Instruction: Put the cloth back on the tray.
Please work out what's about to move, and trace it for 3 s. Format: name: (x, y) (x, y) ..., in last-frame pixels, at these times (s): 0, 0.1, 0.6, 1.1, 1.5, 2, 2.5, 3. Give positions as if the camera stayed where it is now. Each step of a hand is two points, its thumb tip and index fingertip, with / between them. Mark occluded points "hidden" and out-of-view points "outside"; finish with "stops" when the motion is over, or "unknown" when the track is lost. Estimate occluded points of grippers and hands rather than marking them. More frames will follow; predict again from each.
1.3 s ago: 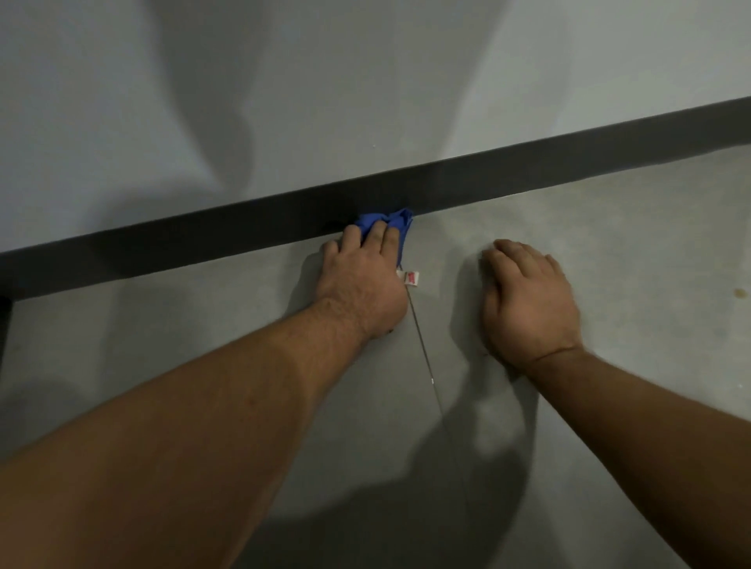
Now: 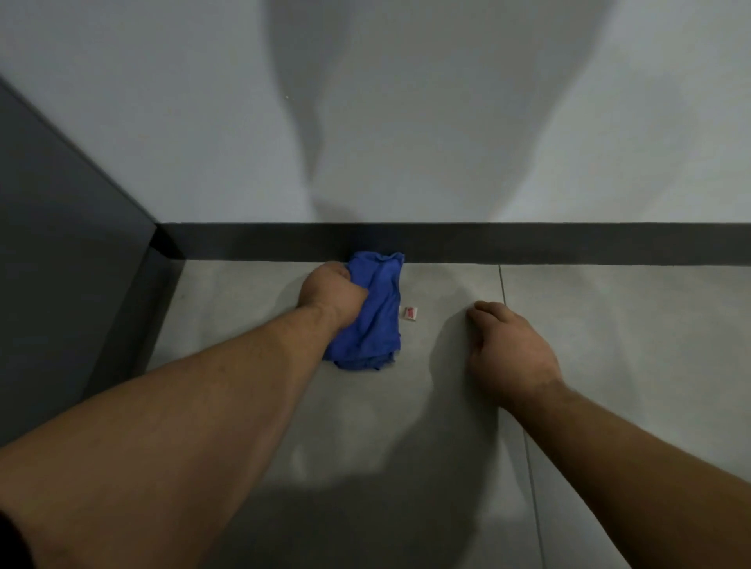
blue cloth: (370, 310) (371, 306) (402, 146) hidden hidden hidden hidden hidden
left hand: (362, 287)/(354, 288) (360, 283)/(357, 274) (347, 110)/(407, 53) unknown
right hand: (474, 337)/(471, 303) (481, 333)/(470, 304) (503, 129)/(454, 82) unknown

